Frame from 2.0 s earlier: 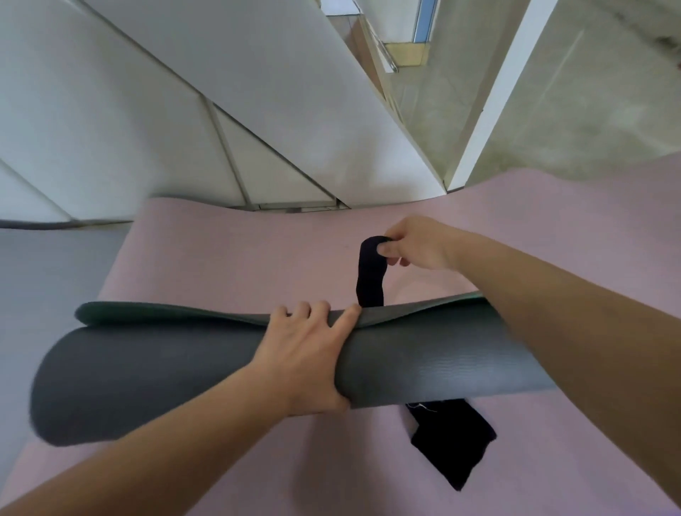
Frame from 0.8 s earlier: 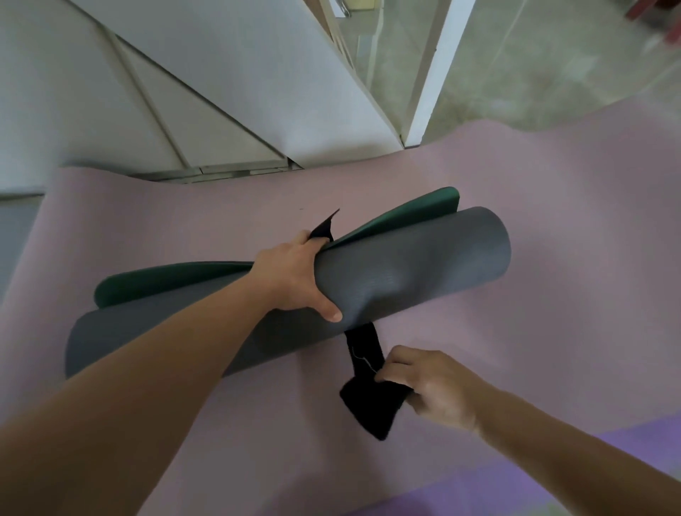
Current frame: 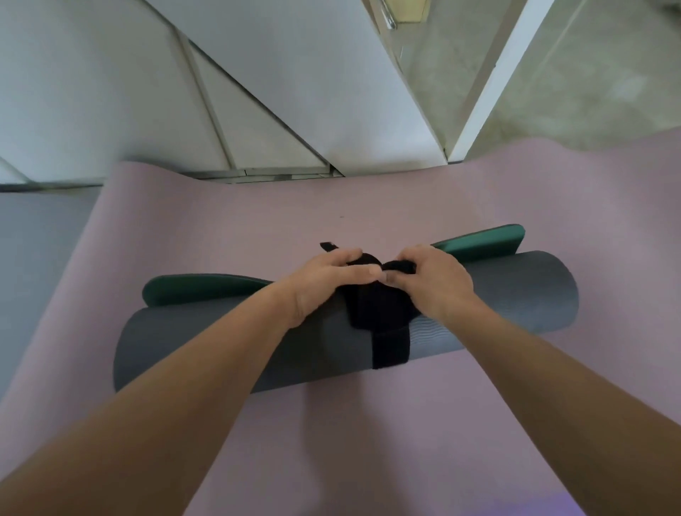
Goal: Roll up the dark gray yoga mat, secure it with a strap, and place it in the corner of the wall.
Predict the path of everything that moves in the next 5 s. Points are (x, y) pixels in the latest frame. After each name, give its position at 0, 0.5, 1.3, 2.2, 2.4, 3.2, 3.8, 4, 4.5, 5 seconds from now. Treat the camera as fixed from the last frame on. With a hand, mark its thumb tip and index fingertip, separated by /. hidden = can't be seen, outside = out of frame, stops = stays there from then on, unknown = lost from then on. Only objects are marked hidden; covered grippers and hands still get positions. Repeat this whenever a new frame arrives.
dark gray yoga mat with green underside: (346, 319) (348, 338) (346, 342) (345, 330) (353, 335) (350, 310) (348, 303) (347, 303) (334, 324) (321, 216)
black velcro strap: (381, 309) (391, 326) (395, 325) (390, 320) (397, 329) (382, 293) (377, 287) (378, 286) (381, 309) (281, 237)
left hand: (381, 281)/(365, 256) (369, 295)/(374, 295) (368, 291)/(368, 293) (350, 268)/(352, 281) (380, 352)/(376, 289) (366, 338)/(365, 277) (358, 324)/(364, 266) (366, 329)/(364, 263) (369, 360)/(363, 266) (282, 321)/(256, 193)
right hand: (377, 268)/(389, 271) (354, 267)/(361, 265) (396, 266)/(394, 278) (398, 366)/(386, 359) (403, 382)/(390, 373) (399, 344)/(387, 338) (405, 380)/(384, 334) (404, 395)/(383, 346) (592, 286)/(581, 308) outside/(637, 42)

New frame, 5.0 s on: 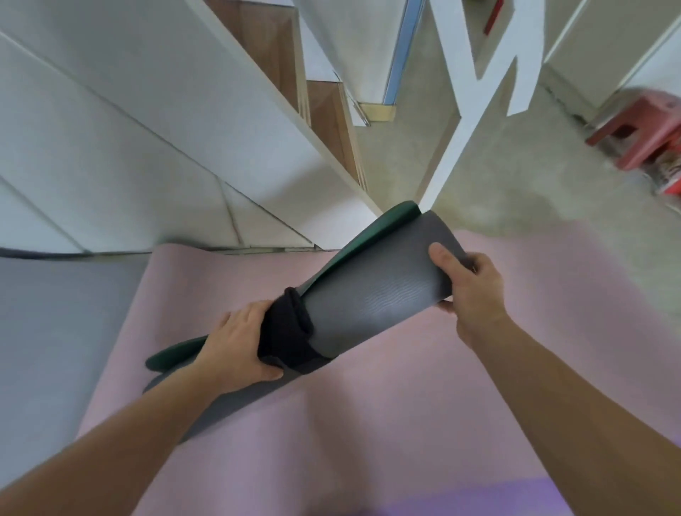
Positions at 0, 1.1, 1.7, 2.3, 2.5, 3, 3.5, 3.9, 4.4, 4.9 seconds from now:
dark gray yoga mat with green underside: (309, 325) (191, 281) (246, 308) (211, 381) (201, 362) (227, 355) hidden hidden hidden hidden
black velcro strap: (289, 335) (210, 411) (238, 433) hidden hidden hidden outside hidden hidden hidden
left hand: (286, 374)/(274, 300) outside outside outside/(44, 267) outside/(27, 259) (81, 302)/(110, 246) unknown
right hand: (432, 247)/(445, 258) (88, 113)/(158, 81) (21, 203)/(158, 132) (229, 178)/(232, 246) (202, 145)/(221, 215) (192, 256)/(182, 208) unknown

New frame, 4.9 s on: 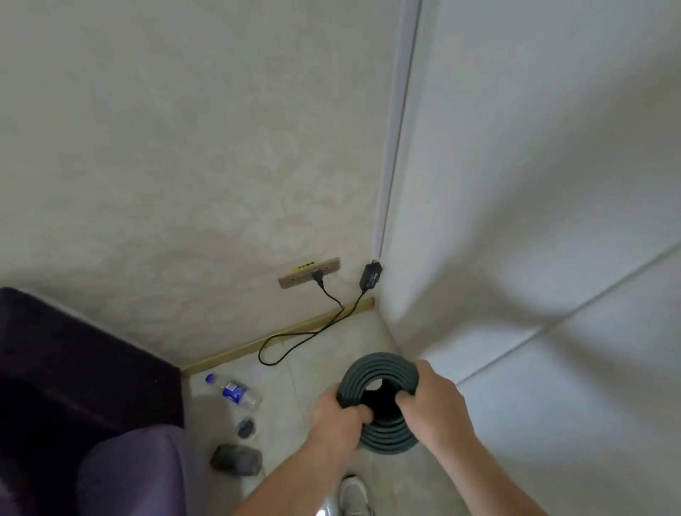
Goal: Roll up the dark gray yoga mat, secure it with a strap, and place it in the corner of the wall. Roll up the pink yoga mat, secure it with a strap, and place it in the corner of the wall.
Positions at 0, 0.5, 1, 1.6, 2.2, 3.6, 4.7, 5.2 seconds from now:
dark gray yoga mat with green underside: (380, 402) (381, 304) (377, 273) (382, 285) (382, 285) hidden hidden hidden
black velcro strap: (370, 505) (369, 373) (368, 313) (373, 312) (373, 312) hidden hidden hidden
left hand: (367, 414)/(362, 390) (371, 298)/(366, 293) (365, 261)/(362, 265) (304, 310)/(301, 314) unknown
right hand: (399, 388)/(403, 378) (387, 297)/(395, 294) (382, 272)/(393, 252) (378, 310)/(389, 299) unknown

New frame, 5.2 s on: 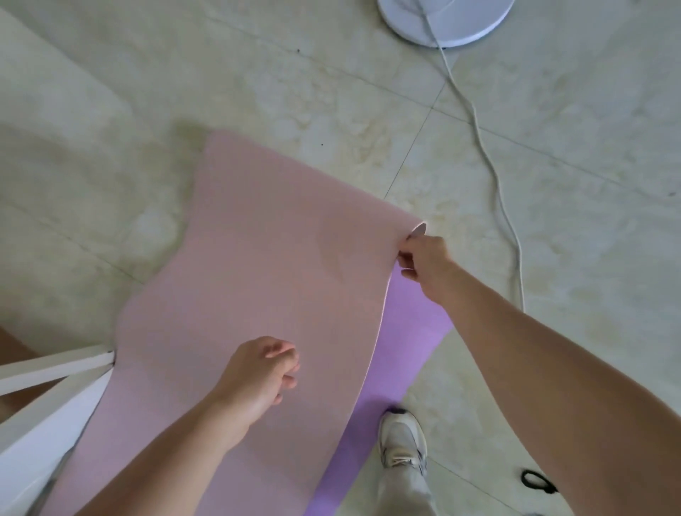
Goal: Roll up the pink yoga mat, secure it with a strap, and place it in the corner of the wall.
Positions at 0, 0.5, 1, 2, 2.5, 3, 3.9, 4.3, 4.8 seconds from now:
pink yoga mat: (245, 351) outside hidden hidden hidden hidden hidden hidden hidden
left hand: (293, 358)/(299, 360) (291, 472)/(230, 335) unknown
right hand: (398, 249)/(398, 247) outside/(192, 500) unknown

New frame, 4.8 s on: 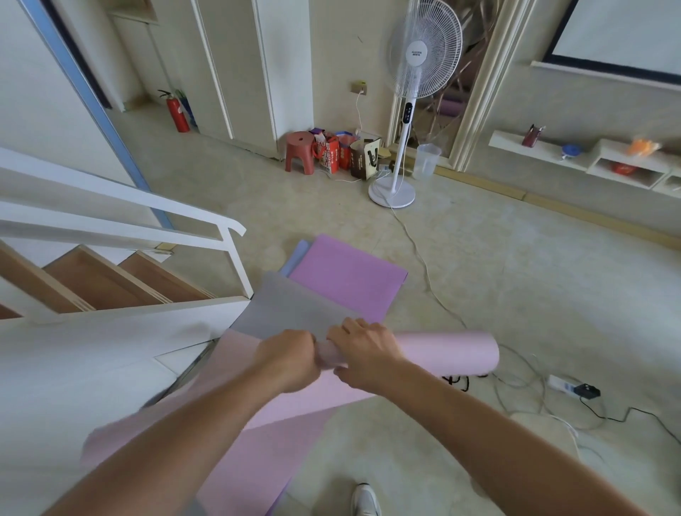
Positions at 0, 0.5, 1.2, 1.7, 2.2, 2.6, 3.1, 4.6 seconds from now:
pink yoga mat: (309, 388) (303, 374) (303, 366) (303, 371) (284, 370) (286, 369) (286, 370) (268, 384)
left hand: (312, 363)/(308, 357) (292, 351)/(296, 338) (302, 370)/(300, 353) (306, 369)/(299, 351) (293, 368)/(293, 343) (289, 359)/(287, 330) (284, 359)/(283, 326) (276, 390)/(275, 357)
right hand: (340, 369)/(338, 345) (329, 357)/(326, 335) (328, 350)/(324, 329) (329, 360)/(325, 324) (321, 355)/(315, 318) (324, 359)/(312, 311) (321, 369)/(308, 316) (303, 373)/(286, 325)

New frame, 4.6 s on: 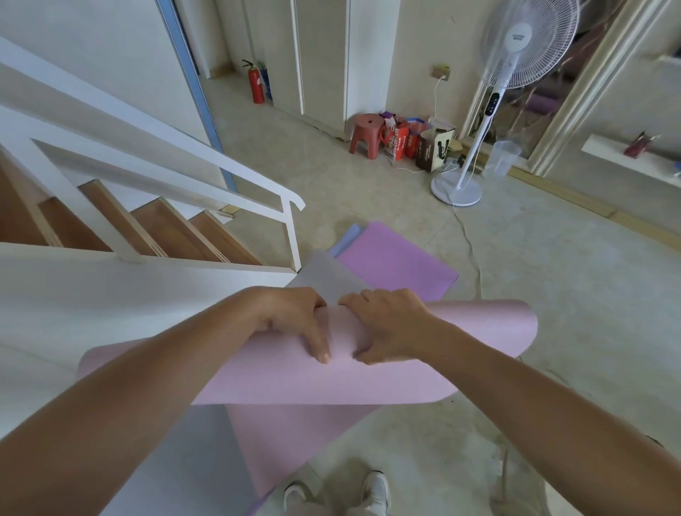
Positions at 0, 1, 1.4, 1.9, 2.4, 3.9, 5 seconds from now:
pink yoga mat: (319, 356) (301, 355) (297, 346) (301, 349) (301, 352) (194, 253) (300, 290)
left hand: (329, 363)/(329, 332) (319, 360)/(314, 328) (307, 353)/(300, 314) (302, 351)/(297, 308) (303, 358)/(302, 306) (192, 253)/(168, 200) (316, 309)/(305, 273)
right hand: (354, 353)/(343, 303) (348, 365)/(329, 295) (347, 365)/(327, 292) (342, 362)/(321, 296) (340, 362)/(321, 306) (280, 191)/(290, 218) (286, 255)/(308, 247)

